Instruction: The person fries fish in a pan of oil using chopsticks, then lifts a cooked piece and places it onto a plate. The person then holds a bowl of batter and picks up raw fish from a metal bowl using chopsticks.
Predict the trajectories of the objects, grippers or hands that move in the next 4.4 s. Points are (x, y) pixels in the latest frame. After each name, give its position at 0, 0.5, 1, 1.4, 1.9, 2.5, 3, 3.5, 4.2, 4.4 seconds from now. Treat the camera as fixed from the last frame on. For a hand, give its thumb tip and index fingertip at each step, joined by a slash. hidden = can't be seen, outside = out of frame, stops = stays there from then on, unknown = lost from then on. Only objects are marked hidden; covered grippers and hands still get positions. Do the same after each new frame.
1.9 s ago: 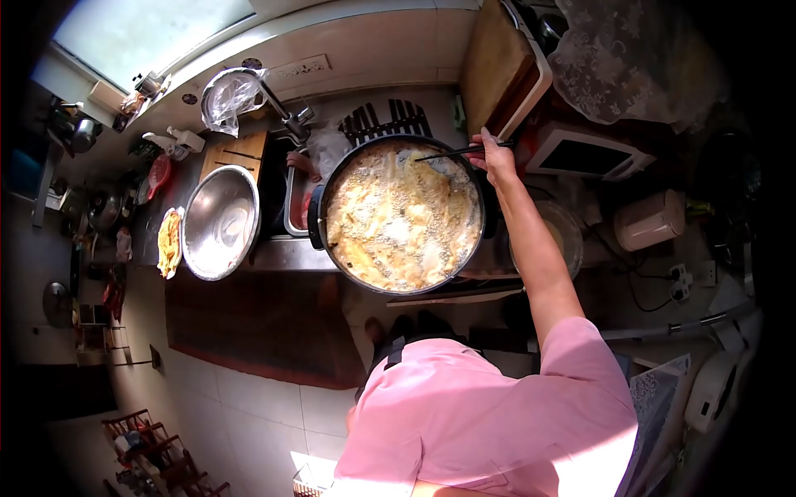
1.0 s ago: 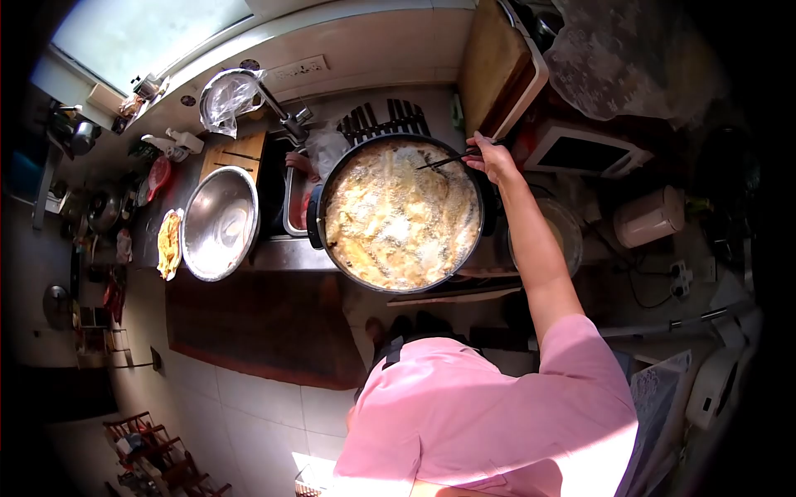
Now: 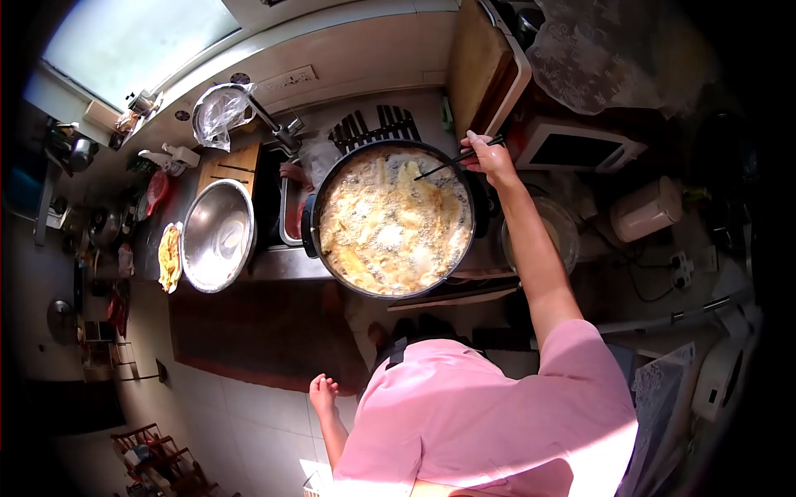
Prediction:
pair of black chopsticks: (456, 159) (469, 167) (468, 183) (464, 204) (447, 198) (463, 194) (459, 194) (467, 193) (458, 191) (454, 193)
left hand: (323, 378)/(324, 375) (325, 338)/(327, 333) (314, 351)/(316, 351) (297, 350)/(301, 353) (300, 346)/(303, 346) (311, 367)/(314, 367) (325, 380)/(327, 379) (330, 378)/(331, 377) (346, 392)/(348, 390) (345, 392)/(347, 390)
right hand: (470, 133)/(464, 145) (488, 138)/(480, 151) (490, 168)/(481, 174) (489, 188)/(478, 195) (464, 183)/(457, 191) (484, 182)/(475, 187) (486, 181)/(476, 187) (498, 182)/(485, 187) (474, 177)/(469, 180) (461, 183)/(458, 184)

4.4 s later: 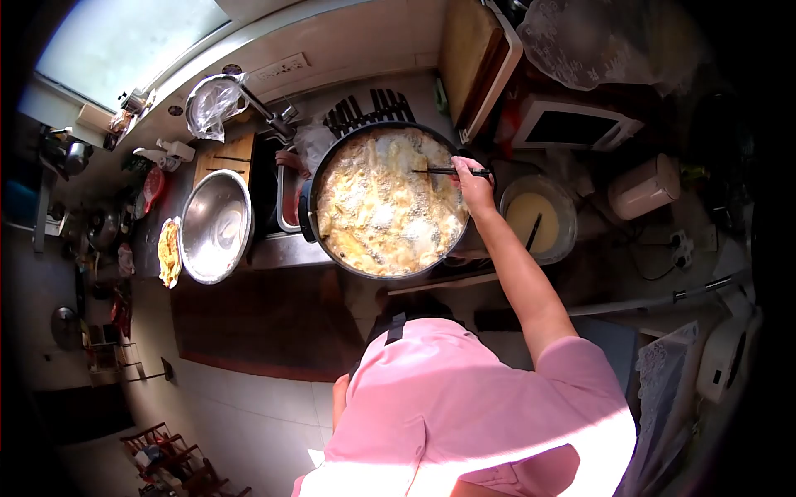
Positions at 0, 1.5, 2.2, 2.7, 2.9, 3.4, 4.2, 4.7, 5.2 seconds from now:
pair of black chopsticks: (450, 171) (449, 240) (409, 226) (396, 168) (415, 169) (428, 217) (428, 249) (448, 240) (452, 253)
left hand: (349, 378)/(351, 376) (292, 334)/(294, 333) (317, 333)/(322, 335) (321, 340)/(324, 342) (324, 345)/(326, 347) (313, 336)/(316, 335) (315, 339)/(318, 344) (317, 332)/(321, 336) (318, 341)/(322, 346)
right hand: (457, 161)/(454, 162) (466, 243)/(461, 240) (412, 235)/(412, 227) (394, 169)/(395, 164) (414, 171)/(414, 166) (437, 216)/(439, 210) (433, 257)/(433, 247) (463, 242)/(459, 240) (490, 255)/(474, 252)

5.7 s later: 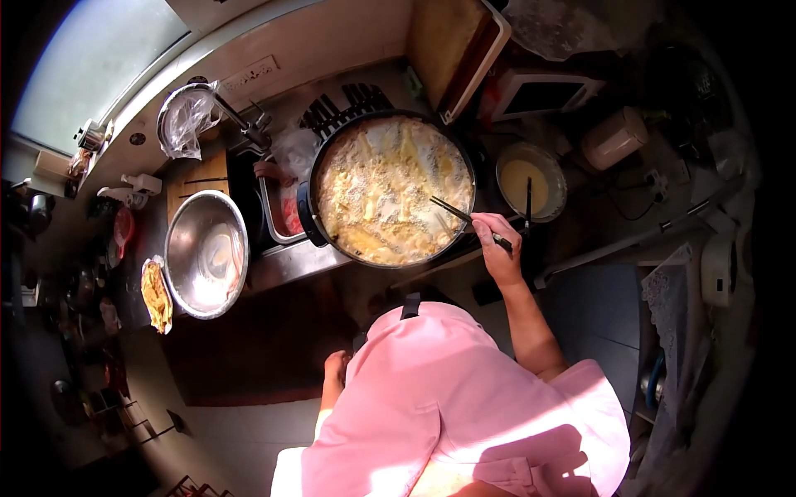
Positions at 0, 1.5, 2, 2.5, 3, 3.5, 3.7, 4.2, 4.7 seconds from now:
pair of black chopsticks: (469, 220) (467, 206) (449, 197) (444, 204) (470, 210) (480, 187) (464, 177) (454, 187) (442, 245)
right hand: (481, 222)/(479, 216) (496, 194)/(483, 196) (480, 186)/(467, 189) (476, 193)/(460, 196) (489, 199)/(475, 200) (488, 186)/(487, 180) (468, 181)/(470, 174) (458, 186)/(458, 180) (442, 260)/(436, 252)

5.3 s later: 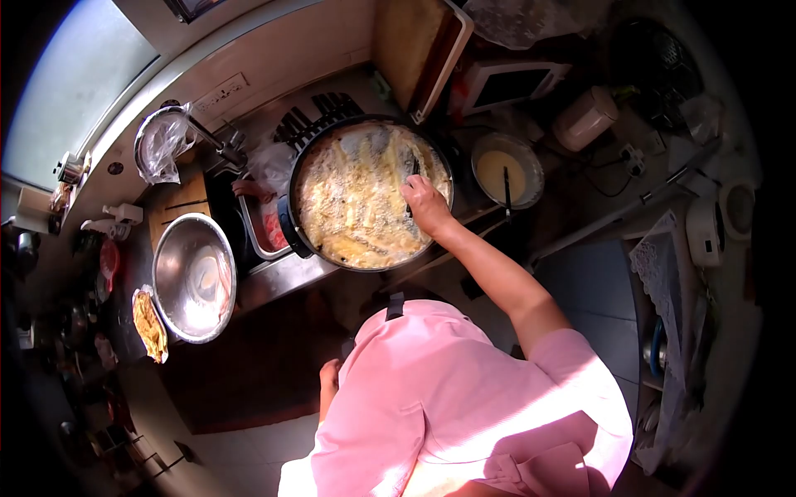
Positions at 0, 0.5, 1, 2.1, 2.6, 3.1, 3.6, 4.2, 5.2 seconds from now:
pair of black chopsticks: (413, 186) (433, 226) (448, 200) (434, 177) (446, 211) (433, 211) (412, 214) (433, 199) (429, 216)
right hand: (415, 197)/(408, 192) (432, 237)/(424, 225) (452, 199)/(449, 191) (436, 175)/(433, 170) (465, 187)/(454, 193) (450, 182)/(440, 192) (427, 185)/(418, 196) (443, 166)/(436, 181) (437, 181)/(432, 197)

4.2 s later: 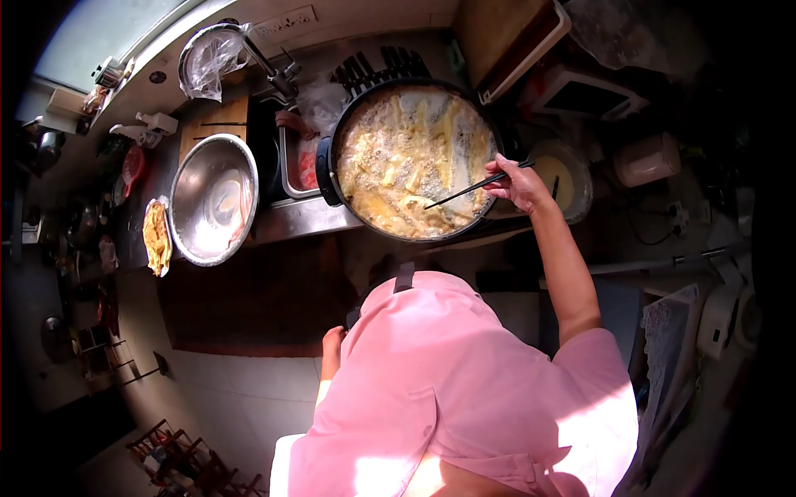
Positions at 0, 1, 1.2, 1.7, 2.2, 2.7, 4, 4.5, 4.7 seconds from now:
pair of black chopsticks: (480, 185) (471, 200) (472, 202) (478, 201) (486, 197) (489, 200) (501, 163) (512, 146) (520, 138)
battered fish piece: (420, 212) (423, 214) (424, 213) (427, 213) (432, 210) (433, 216) (406, 210) (405, 185) (404, 174)
left hand: (343, 329)/(345, 327) (349, 335)/(350, 334) (349, 335)/(351, 334) (350, 332)/(352, 331) (348, 331)/(350, 329) (347, 330)/(349, 328) (338, 321)/(341, 321) (336, 315)/(340, 315) (334, 315)/(338, 315)
right hand: (500, 155)/(489, 168) (489, 169)/(480, 182) (490, 171)/(481, 185) (497, 170)/(488, 183) (508, 163)/(497, 177) (513, 165)/(502, 179) (522, 112)/(517, 133) (540, 95)/(532, 115) (549, 85)/(541, 106)

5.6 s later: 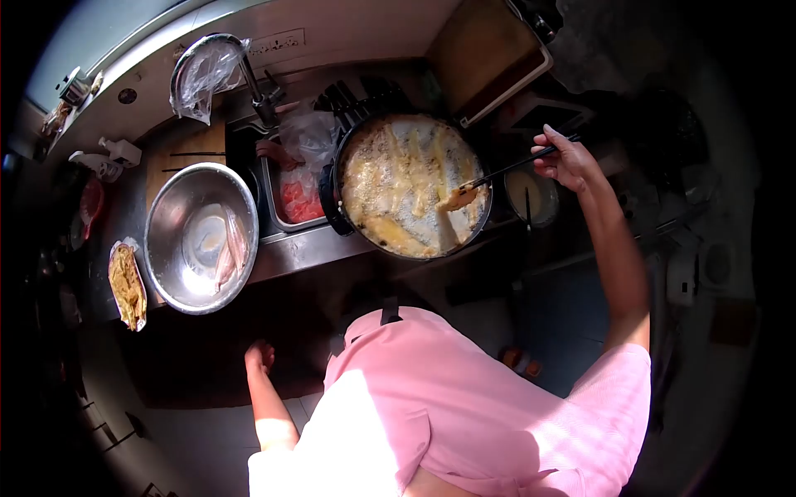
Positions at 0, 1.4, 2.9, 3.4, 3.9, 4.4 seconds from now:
pair of black chopsticks: (522, 163) (475, 295) (471, 234) (484, 202) (511, 153) (494, 160)
golden battered fish fillet: (392, 234) (415, 247) (399, 232) (410, 186) (432, 124) (445, 141)
left hand: (260, 340)/(264, 340) (307, 393)/(311, 392) (349, 402)/(351, 401) (350, 403)/(350, 403) (343, 399)/(345, 399) (271, 381)/(273, 378)
right hand: (549, 127)/(539, 142) (490, 294)/(482, 289) (482, 223)/(469, 223) (521, 188)/(500, 188) (569, 149)/(543, 145) (557, 164)/(534, 158)

